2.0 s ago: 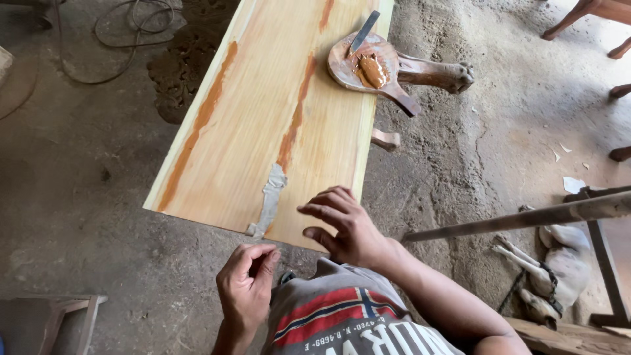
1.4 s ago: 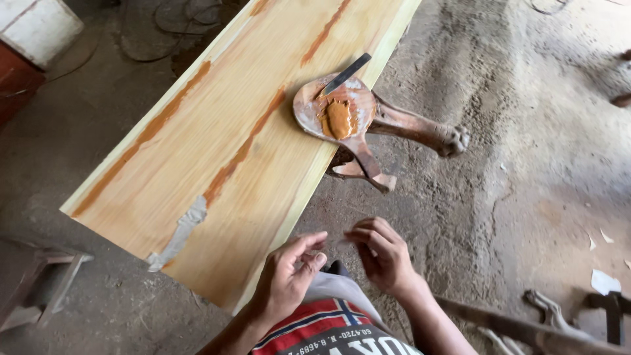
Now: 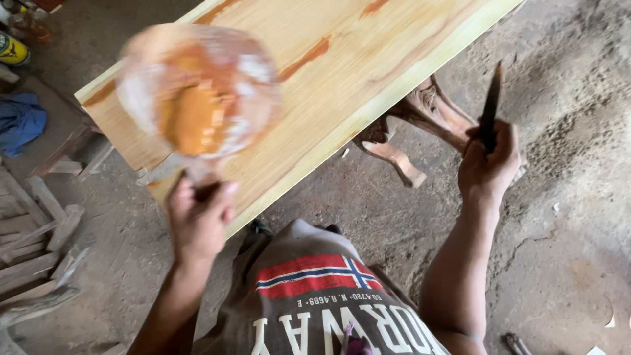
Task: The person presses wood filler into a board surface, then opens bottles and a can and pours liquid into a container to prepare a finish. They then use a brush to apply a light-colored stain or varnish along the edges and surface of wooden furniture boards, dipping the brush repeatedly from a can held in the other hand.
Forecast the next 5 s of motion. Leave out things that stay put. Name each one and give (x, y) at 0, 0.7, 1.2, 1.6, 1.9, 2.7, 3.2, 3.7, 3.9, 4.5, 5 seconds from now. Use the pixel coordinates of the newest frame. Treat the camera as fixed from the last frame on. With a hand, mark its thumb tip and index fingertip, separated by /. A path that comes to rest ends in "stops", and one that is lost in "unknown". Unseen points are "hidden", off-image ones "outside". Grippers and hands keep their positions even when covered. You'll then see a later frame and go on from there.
wooden paddle with orange filler: (200, 97) (184, 129) (298, 257) (344, 347) outside outside outside outside outside hidden hidden
dark metal putty blade: (491, 104) (387, 212) (339, 350) outside outside outside outside outside outside hidden hidden
left hand: (232, 187)/(221, 172) (205, 209)/(196, 203) (237, 292)/(242, 280) (271, 327)/(286, 320) outside outside outside outside outside outside outside
right hand: (486, 135)/(482, 125) (392, 228)/(397, 222) outside outside outside outside outside outside outside outside outside

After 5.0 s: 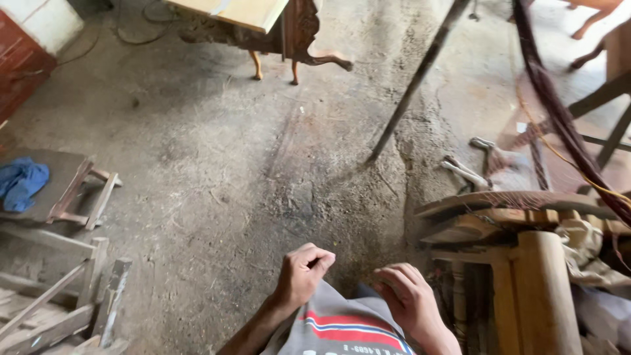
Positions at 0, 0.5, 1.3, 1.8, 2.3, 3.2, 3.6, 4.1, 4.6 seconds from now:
left hand: (330, 257)/(327, 258) (251, 174)/(251, 174) (210, 75)/(202, 64) (200, 42)/(193, 23) (218, 57)/(213, 34) (219, 63)/(213, 40) (218, 63)/(214, 39) (220, 64)/(215, 40) (210, 56)/(208, 32)
right hand: (380, 286)/(380, 276) (309, 165)/(310, 161) (262, 39)/(261, 29) (261, 35)/(264, 25) (259, 36)/(261, 27) (255, 32)/(259, 24) (255, 30)/(258, 22) (258, 35)/(261, 27) (252, 36)/(258, 28)

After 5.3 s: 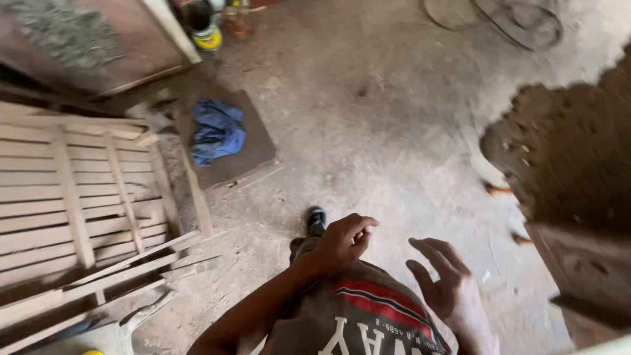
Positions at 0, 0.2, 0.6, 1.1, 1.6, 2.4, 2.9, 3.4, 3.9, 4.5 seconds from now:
left hand: (369, 238)/(372, 230) (323, 189)/(317, 190) (282, 101)/(281, 101) (219, 28)/(216, 27) outside outside (229, 43)/(226, 50) (232, 47)/(229, 54) (226, 48)/(224, 56) (234, 41)/(234, 51)
right hand: (410, 264)/(413, 239) (390, 195)/(391, 173) (355, 108)/(349, 92) outside outside outside (205, 46)/(204, 44) (202, 58)/(205, 56) (199, 57)/(202, 55) (197, 7)/(201, 7)

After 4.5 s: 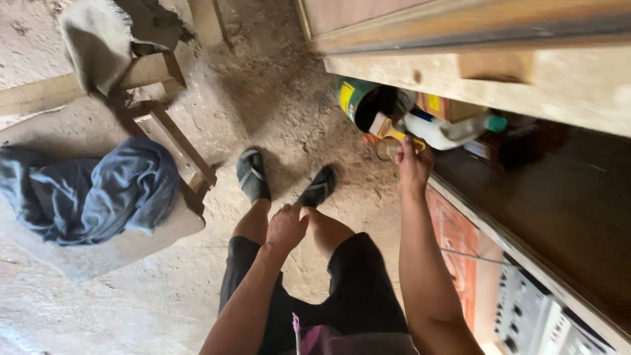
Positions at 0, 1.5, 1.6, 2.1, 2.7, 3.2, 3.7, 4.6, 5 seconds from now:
white bottle with yellow label: hidden hidden hidden hidden hidden hidden hidden outside (185, 317)

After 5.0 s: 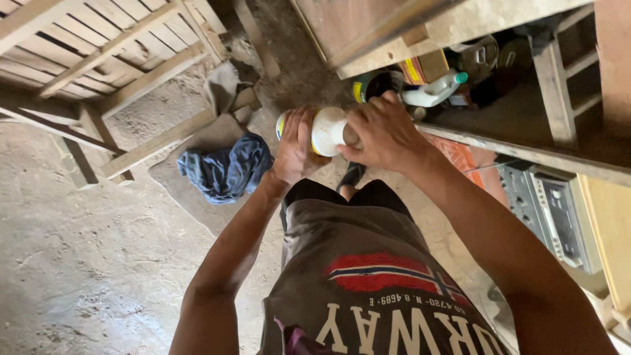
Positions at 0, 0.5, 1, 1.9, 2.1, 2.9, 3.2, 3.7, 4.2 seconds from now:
white bottle with yellow label: (315, 131) (375, 159) (396, 168) (406, 174) (408, 175) (407, 181) (410, 180) (410, 180) (409, 186)
left hand: (334, 148)/(318, 100) (393, 168)/(387, 131) (406, 179)/(408, 144) (411, 187)/(417, 153) (413, 189)/(416, 154) (414, 194)/(418, 159) (417, 194)/(420, 159) (414, 191)/(419, 157) (415, 196)/(418, 163)
right hand: (342, 150)/(354, 122) (386, 178)/(406, 163) (410, 187)/(417, 162) (412, 194)/(426, 171) (410, 196)/(426, 175) (412, 198)/(423, 179) (412, 206)/(427, 170) (417, 200)/(425, 175) (418, 199)/(421, 182)

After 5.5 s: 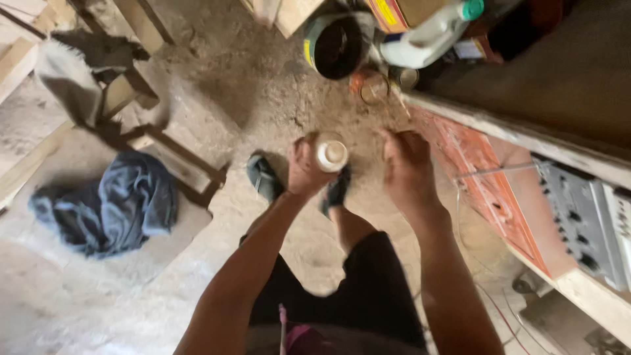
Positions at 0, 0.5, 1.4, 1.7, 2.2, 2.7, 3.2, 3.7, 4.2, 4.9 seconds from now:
yellow-handled paintbrush: hidden (359, 93) (337, 79) (340, 96) (366, 87) (347, 53) (354, 50) (360, 19) (355, 36) (289, 197)
white bottle with yellow label: (329, 153) (297, 97) (294, 104) stops
white bottle with red-orange label: hidden hidden hidden hidden hidden hidden outside outside outside (357, 136)
left hand: (358, 159)/(324, 106) (327, 92)/(284, 50) (366, 81)/(366, 87) (363, 96)/(362, 103) (375, 113)/(373, 116) (357, 83)/(353, 85) (355, 83)/(352, 81) (357, 59)/(354, 61) (353, 74)/(350, 75) (301, 217)/(299, 220)
right hand: (390, 150)/(378, 123) (374, 85)/(376, 74) outside outside outside outside outside outside outside (386, 144)/(398, 126)

